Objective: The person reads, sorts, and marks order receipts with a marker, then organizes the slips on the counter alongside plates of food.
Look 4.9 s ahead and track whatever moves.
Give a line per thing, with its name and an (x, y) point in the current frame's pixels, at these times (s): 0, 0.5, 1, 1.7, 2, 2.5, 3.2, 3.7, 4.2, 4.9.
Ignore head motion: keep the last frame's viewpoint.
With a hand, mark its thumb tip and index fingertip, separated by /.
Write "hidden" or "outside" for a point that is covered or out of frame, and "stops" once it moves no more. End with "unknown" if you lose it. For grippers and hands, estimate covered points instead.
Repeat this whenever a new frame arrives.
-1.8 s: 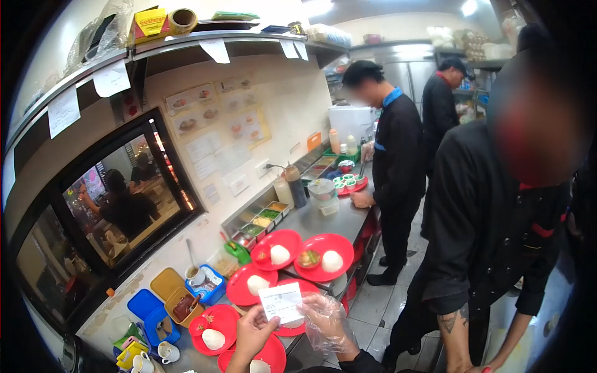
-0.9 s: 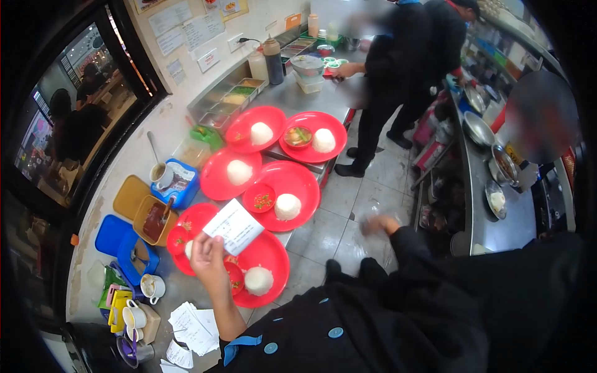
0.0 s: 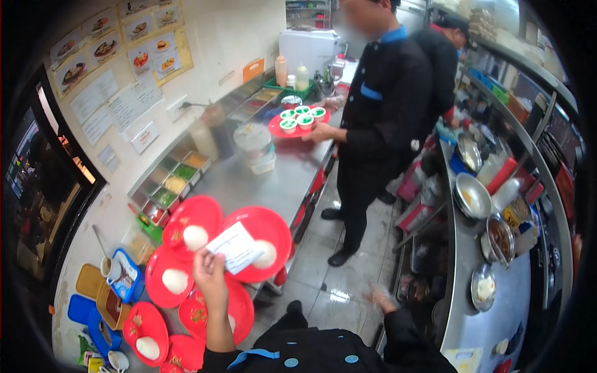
small printed receipt: (234, 247) (258, 184) (449, 194) (411, 150) (393, 136) (334, 87) hidden hidden hidden hidden
white slip with short handwritten order: outside outside outside outside outside outside (269, 81) (289, 93) (269, 101) (252, 116)
left hand: (220, 254)/(213, 246) (245, 188)/(242, 178) (444, 195)/(449, 183) (420, 161)/(410, 149) (394, 142)/(390, 135) (335, 92)/(331, 86) (274, 71)/(265, 71) (282, 92)/(272, 89) (206, 143)/(197, 143) (149, 219)/(140, 233)
right hand: (358, 295)/(369, 281) (325, 244)/(322, 237) (415, 206)/(416, 205) (387, 156)/(384, 156) (347, 129)/(345, 134) outside (288, 78)/(281, 82) (281, 84)/(277, 89) (270, 98)/(271, 97) (262, 111)/(256, 108)

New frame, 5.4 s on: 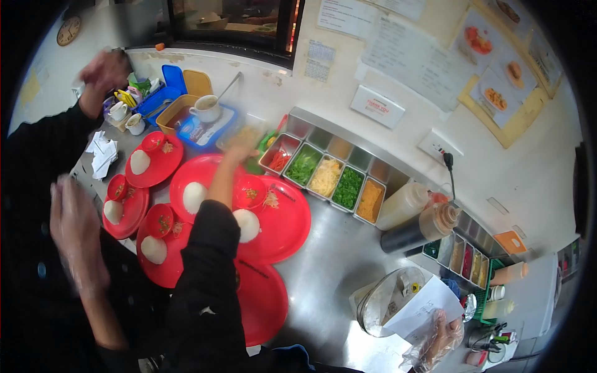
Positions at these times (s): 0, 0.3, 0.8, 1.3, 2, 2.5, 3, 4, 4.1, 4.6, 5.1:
white slip with short handwritten order: (424, 311) (419, 312) (435, 313) (458, 303) (487, 333) (493, 348) hidden hidden hidden hidden hidden
left hand: (259, 154)/(251, 138) (257, 150)/(253, 150) (247, 165)/(245, 164) (421, 259)/(424, 249) (467, 286)/(474, 270) (476, 315)/(476, 303) outside outside/(490, 329) outside/(445, 353) outside outside
right hand: (443, 312)/(446, 309) (437, 314)/(439, 312) (452, 316)/(451, 319) (449, 297)/(451, 292) (465, 314)/(462, 307) (467, 327)/(472, 308) outside/(501, 360) unknown

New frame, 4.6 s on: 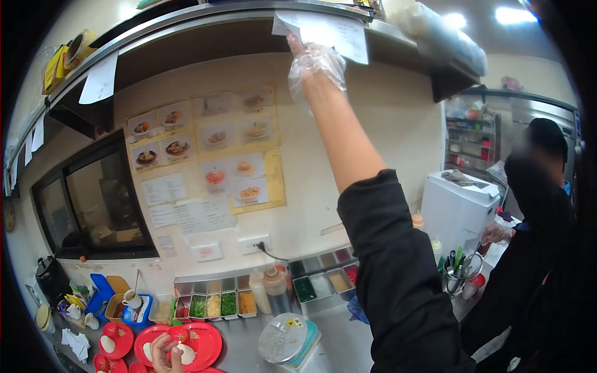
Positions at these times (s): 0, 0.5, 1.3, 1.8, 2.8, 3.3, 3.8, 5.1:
white paper order slip: (99, 78) (99, 78) (99, 78) (101, 77) (240, 28) hidden hidden hidden
left hand: (176, 347)/(169, 336) (180, 345)/(175, 336) (174, 358)/(167, 350) outside outside unknown
right hand: (299, 36)/(304, 45) (356, 47)/(357, 45) (263, 86)/(259, 101) (102, 94)/(113, 90) (246, 29)/(265, 43) (96, 193)/(114, 177) (58, 326)/(54, 305) (74, 347)/(77, 346)

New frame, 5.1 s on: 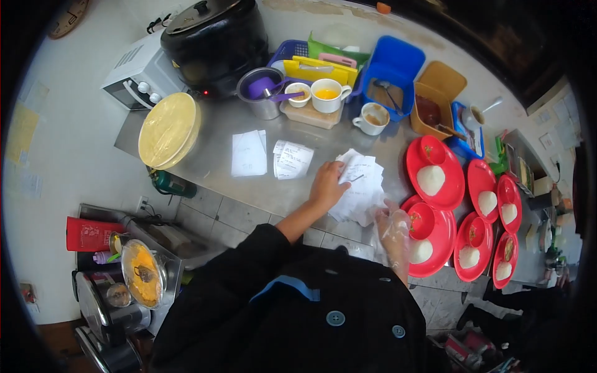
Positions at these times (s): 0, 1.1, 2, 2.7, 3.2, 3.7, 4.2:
white handwritten slip with table number: (249, 156) (255, 164) (263, 171) stops
curled printed receipt: (294, 159) (294, 159) (294, 159) (298, 161) (326, 169) (346, 171) (354, 167)
white slip with long handwritten order: hidden (238, 139) (238, 139) (238, 139) (238, 139) (246, 146) (314, 146)
left hand: (349, 184)/(341, 167) (245, 169)/(241, 162) (279, 153)/(278, 151) (288, 151)/(285, 157) (235, 137)/(228, 134) (242, 148)/(233, 136) (249, 118)/(253, 109)
right hand: (381, 212)/(386, 203) (383, 202)/(383, 198) (378, 206)/(377, 201) (369, 204)/(370, 201) (342, 175)/(344, 177) (365, 181)/(365, 180) (376, 182)/(375, 181)

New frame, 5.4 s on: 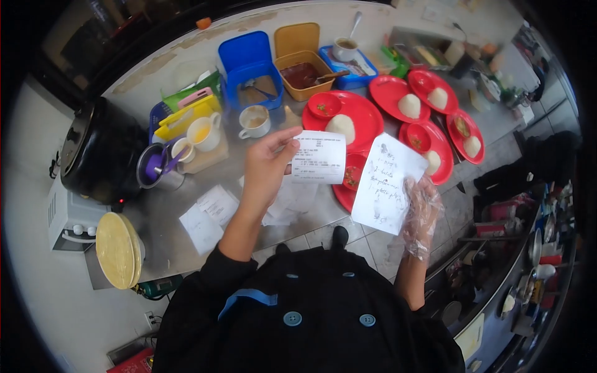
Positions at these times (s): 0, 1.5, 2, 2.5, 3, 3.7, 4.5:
white slip with long handwritten order: (388, 184) (457, 119) (459, 116) (460, 131) (459, 135) (464, 125) (465, 137)
left hand: (298, 142)/(300, 129) (452, 99)/(446, 92) (446, 91)/(444, 88) (403, 63)/(397, 62) (406, 64)/(400, 66) (445, 77)/(435, 61) (450, 118)/(430, 84)
right hand: (410, 180)/(414, 173) (463, 117)/(460, 116) (467, 115)/(465, 114) (471, 130)/(469, 130) (468, 134)/(466, 134) (474, 124)/(472, 124) (469, 136)/(464, 130)

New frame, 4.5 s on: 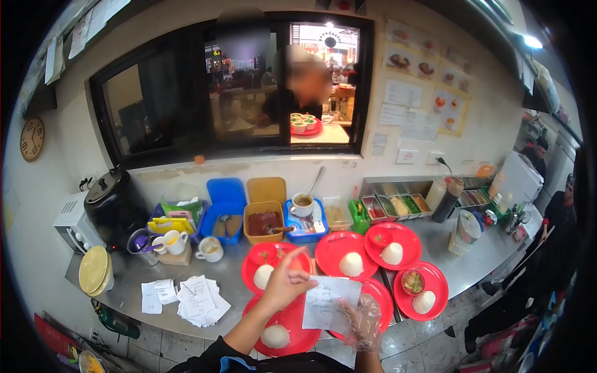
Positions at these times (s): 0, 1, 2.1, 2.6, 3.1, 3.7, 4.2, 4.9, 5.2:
white slip with long handwritten order: (331, 304) (338, 304) (333, 307) (321, 304) (245, 290) (127, 290) (130, 299) stops
left hand: (316, 284)/(304, 251) (317, 287)/(299, 252) (325, 285)/(321, 273) (313, 284)/(312, 277) (234, 283)/(238, 274) (117, 288)/(116, 282) (139, 287)/(133, 273) (149, 287)/(144, 282) (141, 289)/(133, 278)
right hand: (340, 303)/(342, 296) (351, 301)/(349, 294) (346, 300)/(345, 292) (333, 307)/(332, 296) (244, 299)/(248, 293) (196, 293)/(200, 291) (200, 296)/(202, 293) (241, 310)/(244, 306) (281, 315)/(281, 310)

